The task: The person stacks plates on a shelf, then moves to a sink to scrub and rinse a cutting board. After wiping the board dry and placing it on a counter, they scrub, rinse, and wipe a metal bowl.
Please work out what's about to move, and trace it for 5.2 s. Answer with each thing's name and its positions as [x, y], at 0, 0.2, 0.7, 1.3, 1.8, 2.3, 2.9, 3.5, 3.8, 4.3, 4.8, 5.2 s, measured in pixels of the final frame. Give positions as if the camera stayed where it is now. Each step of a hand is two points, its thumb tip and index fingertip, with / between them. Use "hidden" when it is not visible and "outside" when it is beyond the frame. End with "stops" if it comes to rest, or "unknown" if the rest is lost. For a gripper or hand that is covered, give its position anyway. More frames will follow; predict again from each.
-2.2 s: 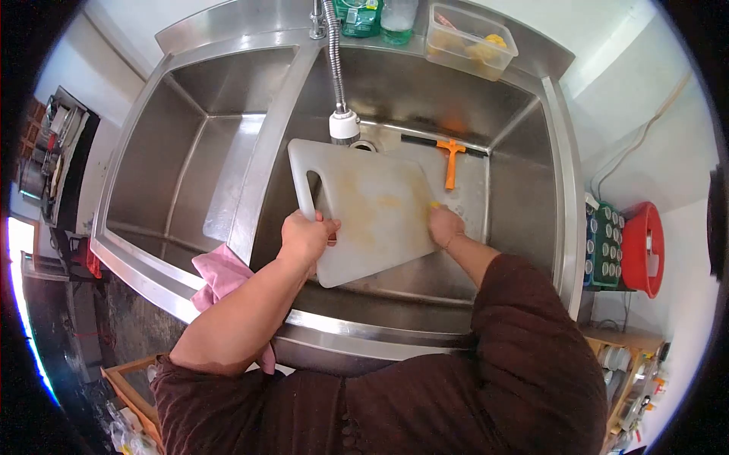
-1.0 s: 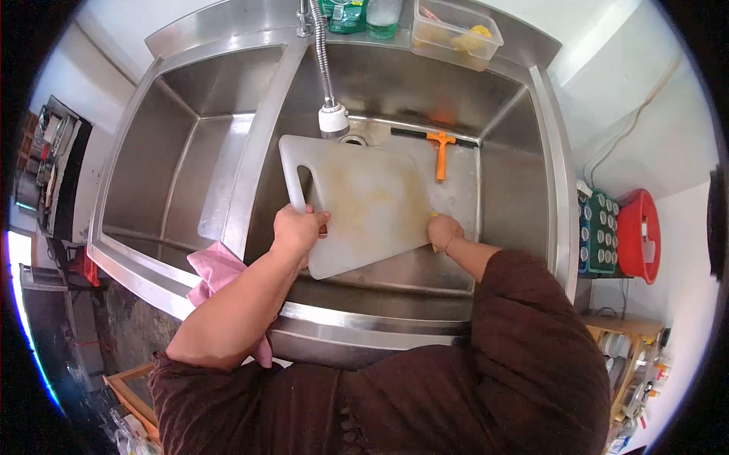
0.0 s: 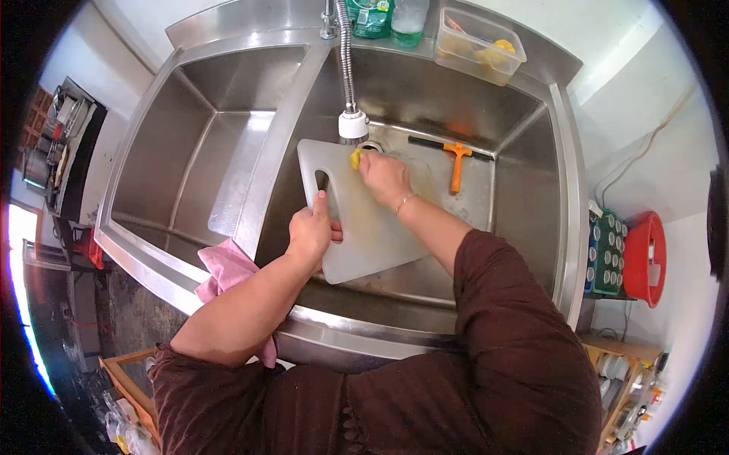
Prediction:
white plastic cutting board: [367, 214] [373, 219] [375, 207] [371, 199] [367, 197] [359, 199] [364, 198] [363, 198] [363, 198] [364, 199] [365, 199] [384, 214]
yellow sponge: [357, 159] [343, 182] [469, 117] [473, 20] stops
left hand: [321, 188]/[333, 217] [320, 189]/[333, 217] [328, 194]/[335, 213] [340, 200]/[336, 211] [351, 206]/[341, 217] [351, 209]/[338, 218] [354, 210]/[340, 220] [354, 210]/[341, 220] [353, 209]/[341, 219] [351, 209]/[339, 219] [346, 205]/[323, 206] [362, 223]/[351, 223]
right hand: [359, 157]/[366, 164] [347, 190]/[357, 197] [458, 104]/[467, 94] outside [340, 16]/[342, 29] [346, 15]/[343, 2] [344, 23]/[345, 13] [339, 26]/[345, 16] [337, 26]/[343, 9] [340, 24]/[345, 19] [333, 50]/[312, 84] [349, 87]/[341, 89]

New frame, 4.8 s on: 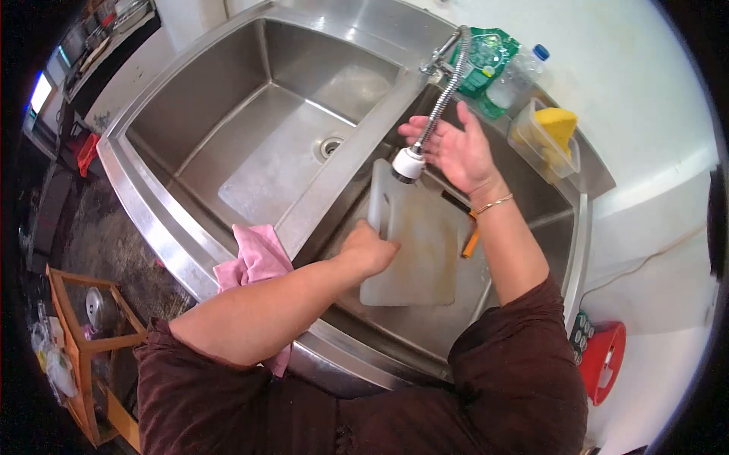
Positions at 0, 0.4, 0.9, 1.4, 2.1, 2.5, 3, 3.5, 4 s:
white plastic cutting board: [412, 241] [422, 260] [411, 265] [417, 244] [412, 248] [429, 238] [425, 234] [423, 236] [422, 226]
flexible faucet with white spray head: [408, 163] [442, 178] [428, 173] stops
left hand: [395, 241]/[368, 230] [402, 261]/[385, 256] [402, 265]/[394, 263] [393, 248]/[388, 248] [393, 216]/[387, 228] [388, 197]/[381, 208] [390, 200]/[386, 198] [379, 215]/[377, 198] [380, 218]/[374, 208]
right hand: [459, 101]/[422, 118] [465, 145]/[451, 140] [427, 182]/[410, 185] [381, 200]/[384, 195] [416, 203]/[428, 191] [396, 208]/[405, 190] [385, 239]/[400, 216] [390, 253]/[401, 242] [424, 237]/[434, 243]

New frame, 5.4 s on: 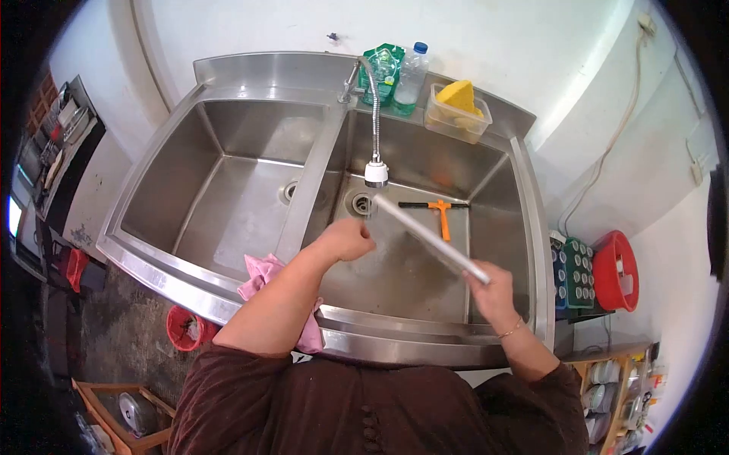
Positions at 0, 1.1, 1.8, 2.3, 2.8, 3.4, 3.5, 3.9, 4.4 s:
white plastic cutting board: [431, 239] [405, 213] [412, 217] [416, 222] [417, 224] [410, 233] [409, 232] [410, 231] [425, 217]
flexible faucet with white spray head: [376, 173] [374, 173] [434, 153] [424, 158] [422, 160] [410, 166] [404, 167] [399, 171] [399, 171]
left hand: [375, 244]/[365, 235] [395, 164]/[371, 150] [443, 147]/[440, 147] [439, 170]/[424, 145] [442, 168]/[419, 142] [430, 167]/[404, 146] [423, 167]/[397, 148] [435, 200]/[409, 187] [442, 228]/[419, 212]
right hand: [468, 275]/[468, 261] [450, 204]/[450, 201] [453, 195]/[448, 194] [450, 219]/[446, 220] [448, 222]/[439, 217] [446, 234]/[441, 230] [446, 234]/[439, 230] [447, 230]/[444, 231] [468, 219]/[466, 215]

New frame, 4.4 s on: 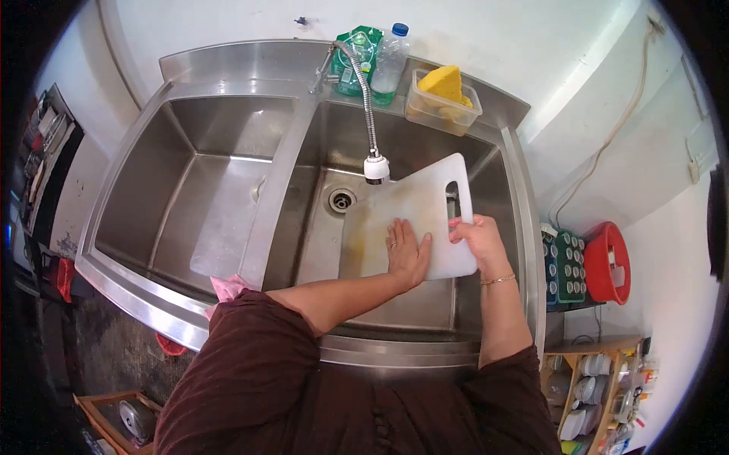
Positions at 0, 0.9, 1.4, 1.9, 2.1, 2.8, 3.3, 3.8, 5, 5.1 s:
white plastic cutting board: [404, 225] [442, 213] [438, 228] [442, 233] [449, 234] [470, 227] [450, 230] [456, 244] [443, 307] [433, 304]
left hand: [424, 232]/[400, 214] [375, 216]/[358, 228] [358, 187]/[345, 203] [347, 194]/[350, 206] [376, 215]/[365, 221] [393, 229]/[391, 255] [405, 196]/[381, 197] [413, 195]/[407, 194] [459, 275]/[455, 250] [463, 275]/[454, 258]
right hand: [453, 227]/[450, 221] [501, 226]/[496, 216] [516, 237]/[507, 228] [525, 237]/[519, 229] [528, 234]/[525, 228] [541, 232]/[539, 227] [512, 241]/[514, 235] [511, 250]/[512, 246] [487, 281]/[481, 264] [486, 275]/[478, 259]

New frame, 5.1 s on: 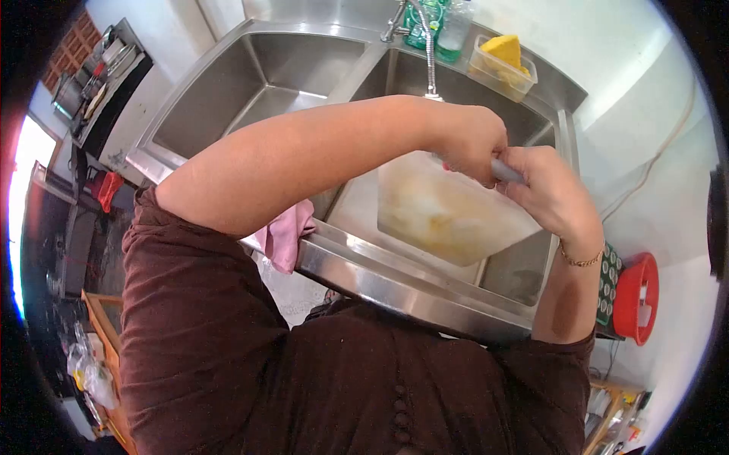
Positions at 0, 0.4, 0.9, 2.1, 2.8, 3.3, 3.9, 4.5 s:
white plastic cutting board: [453, 207] [420, 174] [405, 149] outside [300, 124] [286, 260] [356, 170] [347, 22]
pink cloth: [285, 233] [285, 233] [276, 240] [344, 119] [581, 151] outside [519, 26] [636, 177]
left hand: [487, 183]/[482, 170] [484, 144]/[449, 142] [454, 87]/[414, 88] [302, 49]/[314, 90] [263, 50]/[274, 113] [357, 149]/[399, 61] [319, 45]/[356, 78] outside/[159, 69]
right hand: [508, 183]/[503, 169] [513, 207]/[512, 186] [248, 225]/[246, 201] [288, 185]/[411, 15] [643, 174]/[636, 127] unknown

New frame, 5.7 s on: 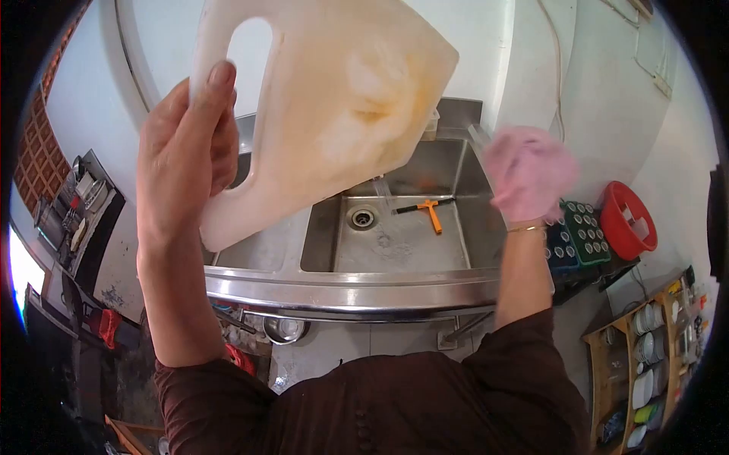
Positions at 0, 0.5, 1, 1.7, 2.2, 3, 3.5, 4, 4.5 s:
white plastic cutting board: [330, 102] [427, 55] [378, 108] [330, 68] [313, 105] [268, 165] [298, 162] [442, 113] [387, 165]
pink cloth: [530, 171] [411, 200] [479, 160] [475, 160] [474, 166] [547, 174] [374, 244] [438, 236] [476, 202]
left hand: [224, 62]/[228, 110] [423, 76]/[425, 110] [275, 66]/[280, 116] [119, 77]/[146, 114] [129, 123]/[157, 166] [147, 160]/[178, 202] [260, 88]/[272, 142] outside/[353, 26] [333, 125]/[354, 95]
right hand: [525, 159]/[533, 149] [356, 184]/[381, 158] [462, 119]/[472, 110] [463, 106]/[455, 110] [469, 116]/[472, 115] [523, 134]/[532, 127] [349, 219]/[356, 185] [443, 170]/[455, 157] [495, 142]/[487, 153]

